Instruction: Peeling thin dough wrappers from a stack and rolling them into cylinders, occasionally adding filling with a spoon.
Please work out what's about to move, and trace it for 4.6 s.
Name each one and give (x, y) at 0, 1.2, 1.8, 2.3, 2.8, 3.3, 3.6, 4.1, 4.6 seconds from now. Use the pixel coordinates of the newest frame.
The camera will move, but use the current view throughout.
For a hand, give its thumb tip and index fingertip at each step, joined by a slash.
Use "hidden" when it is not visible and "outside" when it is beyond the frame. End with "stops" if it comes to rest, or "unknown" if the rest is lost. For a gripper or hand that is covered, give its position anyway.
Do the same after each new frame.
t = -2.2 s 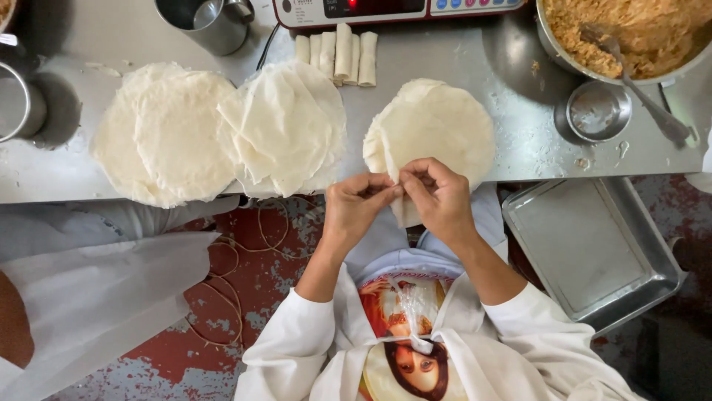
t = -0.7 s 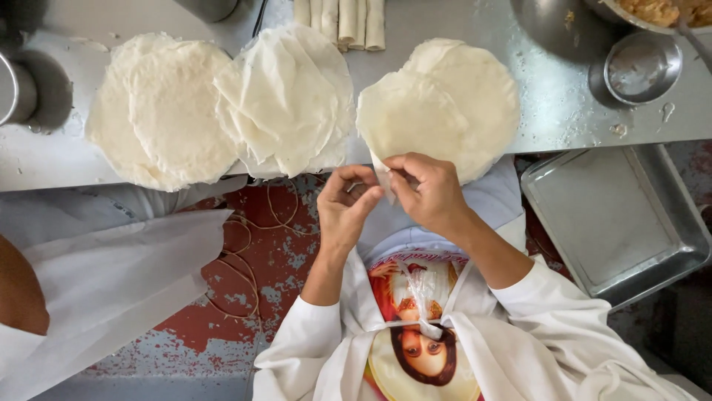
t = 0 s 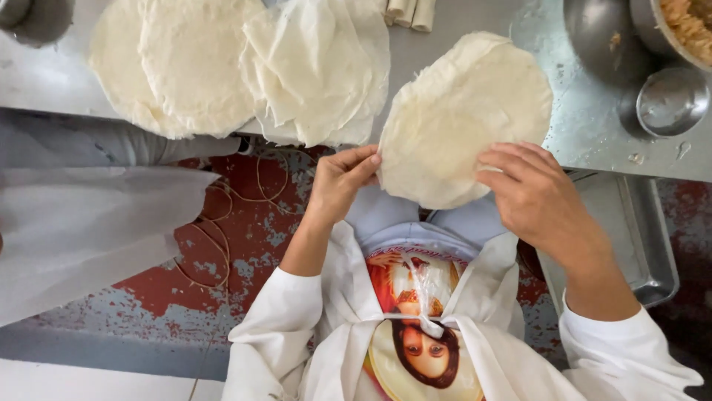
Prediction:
thin round dough wrapper: (441, 145) (434, 157) (419, 143) (439, 155) (413, 156) (378, 165) (373, 179) (315, 161) (361, 180)
thin round dough wrapper: hidden hidden hidden hidden hidden hidden hidden (464, 120) (548, 120)
left hand: (376, 159)/(384, 151) (396, 161)/(397, 148) (406, 136)/(411, 129) (392, 126)/(404, 141) (303, 115)/(323, 111) (351, 158)/(356, 169) (344, 159)/(357, 166) (228, 135)/(250, 135) (393, 200)/(390, 187)
right hand: (503, 179)/(476, 179) (462, 150)/(457, 146) (450, 142)/(453, 131) (477, 133)/(477, 128) (505, 123)/(509, 103) (414, 119)/(414, 109) (403, 133)/(405, 121) (474, 81)/(477, 84) (470, 155)/(415, 80)

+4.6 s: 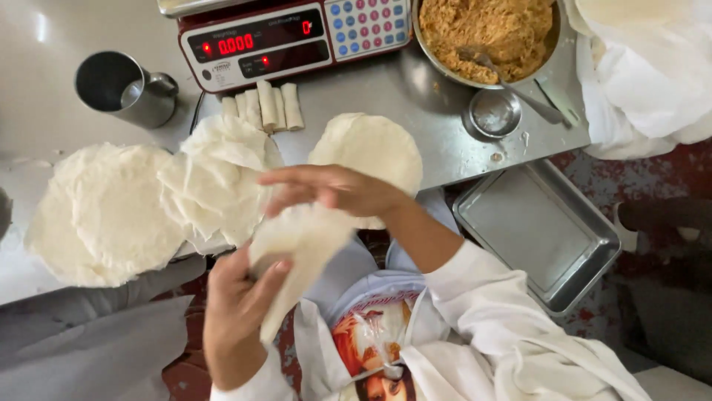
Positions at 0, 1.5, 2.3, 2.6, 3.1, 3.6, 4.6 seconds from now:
thin round dough wrapper: (295, 254) (226, 180) stops
thin round dough wrapper: (367, 162) (357, 175) (355, 184) (359, 182) (367, 198) (365, 196) (347, 199)
left hand: (292, 263)/(289, 253) (342, 219)/(334, 209) (353, 226)/(342, 212) (341, 226)/(335, 218) (331, 221)/(321, 209) (366, 206)/(351, 190) (305, 198)/(307, 192)
right hand: (314, 209)/(269, 170) (353, 219)/(343, 210) (356, 213)/(354, 208) (359, 216)/(354, 205) (391, 181)/(384, 178) (403, 182)/(406, 179) (393, 164)/(394, 161)

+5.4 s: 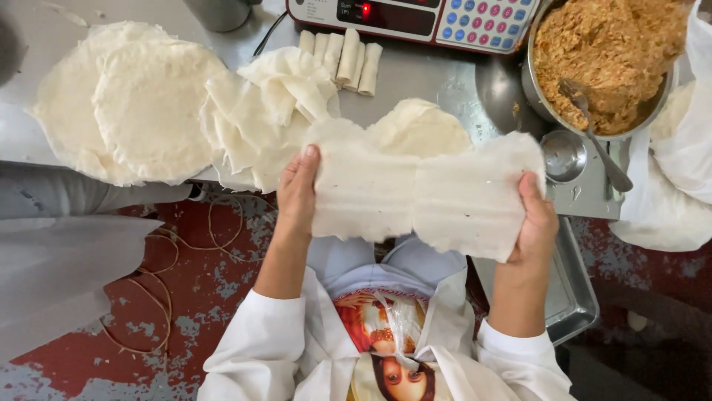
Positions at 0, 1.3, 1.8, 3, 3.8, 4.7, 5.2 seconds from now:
thin round dough wrapper: (421, 195) (242, 94) stops
stack of round dough wrappers: (418, 131) (416, 192) (427, 148) (441, 205) (436, 166) (461, 176) (461, 176)
thin round dough wrapper: hidden hidden hidden hidden hidden (426, 187) (353, 133)
thin round dough wrapper: hidden hidden hidden hidden (603, 205) (503, 199) (661, 222)
left hand: (309, 150)/(318, 151) (412, 132)/(437, 176) (380, 150)/(385, 136) (430, 197)/(421, 163) (363, 136)/(370, 139) (423, 181)/(418, 169) (348, 139)/(340, 137)
right hand: (523, 162)/(511, 162) (440, 212)/(454, 216) (417, 172)/(428, 151) (434, 201)/(444, 183) (605, 219)/(622, 202) (473, 189)/(463, 184) (696, 231)/(669, 244)

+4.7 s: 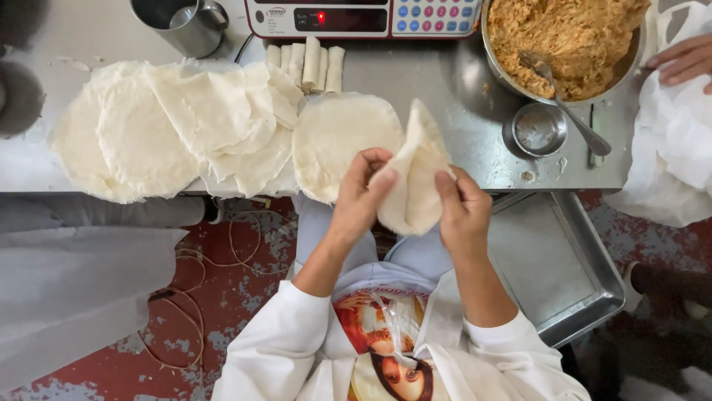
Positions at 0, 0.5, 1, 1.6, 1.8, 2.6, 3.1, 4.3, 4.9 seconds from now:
thin round dough wrapper: (400, 178) (329, 137) (339, 163) (343, 170) (349, 177) (357, 200) (374, 182) (223, 109) (223, 109)
thin round dough wrapper: (423, 169) (613, 179) (444, 127) (444, 127) (444, 127) (444, 127) (444, 127) (350, 159) (359, 152)
left hand: (391, 172)/(388, 161) (313, 140)/(311, 140) (320, 213)/(311, 200) (336, 190)/(337, 177) (326, 194)/(323, 176) (309, 177)/(322, 178) (239, 170)/(259, 158) (314, 163)/(318, 167) (350, 188)/(343, 173)
right hand: (441, 173)/(432, 170) (674, 187)/(649, 205) (326, 219)/(328, 194) (355, 195)/(360, 175) (377, 179)/(366, 172) (382, 170)/(376, 167) (495, 150)/(485, 136) (356, 212)/(355, 209) (347, 201)/(350, 179)

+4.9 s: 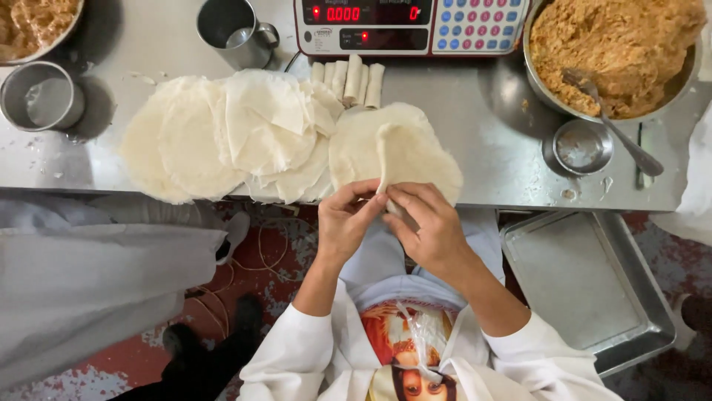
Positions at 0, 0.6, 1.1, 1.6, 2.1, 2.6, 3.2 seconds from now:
thin round dough wrapper: (403, 162) (388, 182) (388, 162) (381, 162) (390, 163) (401, 170) (443, 197)
left hand: (384, 196)/(378, 182) (307, 169)/(373, 156) (349, 196)/(343, 182) (386, 190)/(378, 180) (380, 189)/(374, 182) (364, 182)/(361, 176) (393, 163)/(393, 163)
right hand: (382, 209)/(386, 188) (370, 232)/(365, 231) (393, 201)/(396, 184) (384, 196)/(388, 189) (396, 192)/(398, 187) (440, 177)/(436, 162) (450, 179)/(461, 181)

